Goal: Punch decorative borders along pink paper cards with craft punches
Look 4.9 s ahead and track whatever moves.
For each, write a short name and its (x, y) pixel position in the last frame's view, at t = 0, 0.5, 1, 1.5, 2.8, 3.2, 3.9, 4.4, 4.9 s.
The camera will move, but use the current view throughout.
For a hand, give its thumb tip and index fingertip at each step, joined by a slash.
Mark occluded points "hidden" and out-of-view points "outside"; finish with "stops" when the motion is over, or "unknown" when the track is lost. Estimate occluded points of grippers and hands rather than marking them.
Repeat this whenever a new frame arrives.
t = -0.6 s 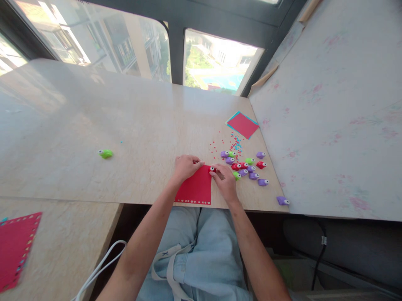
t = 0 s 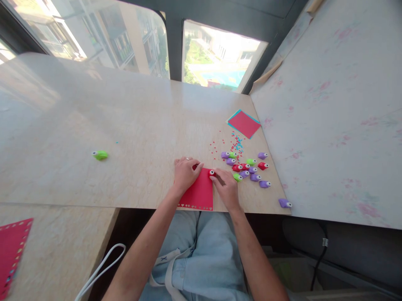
left hand: (202, 164)/(200, 167) (198, 158)/(197, 162) (197, 176)/(199, 172) stops
right hand: (213, 176)/(211, 169) (213, 176)/(212, 168) (213, 175)/(213, 169) (214, 179)/(213, 172) (215, 176)/(212, 169) (216, 177)/(212, 169) (215, 175)/(212, 168) (215, 176)/(213, 168) (220, 175)/(219, 171)

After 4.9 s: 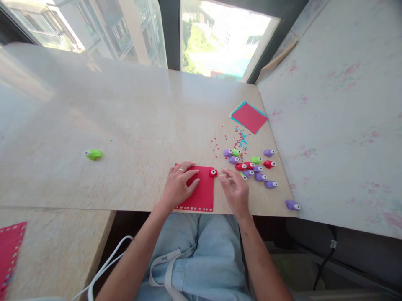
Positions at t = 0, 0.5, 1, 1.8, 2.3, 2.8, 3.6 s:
right hand: (221, 176)/(221, 171) (214, 171)/(219, 181) (213, 172)/(219, 181) (209, 173)/(220, 180) (214, 169)/(219, 179) (212, 178)/(211, 173) (216, 178)/(218, 175)

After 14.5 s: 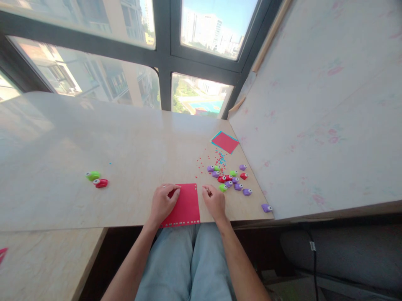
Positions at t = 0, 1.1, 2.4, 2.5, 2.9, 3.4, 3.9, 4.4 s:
purple craft punch: (229, 184) (229, 184) (229, 184) (229, 184) (229, 184) (232, 185) (231, 191) (229, 193)
right hand: (205, 189)/(201, 186) (227, 192)/(225, 187) (217, 192)/(213, 184) (218, 191)/(214, 183) (223, 187)/(221, 181) (231, 186)/(230, 181) (231, 194)/(231, 187) (225, 191)/(229, 189)

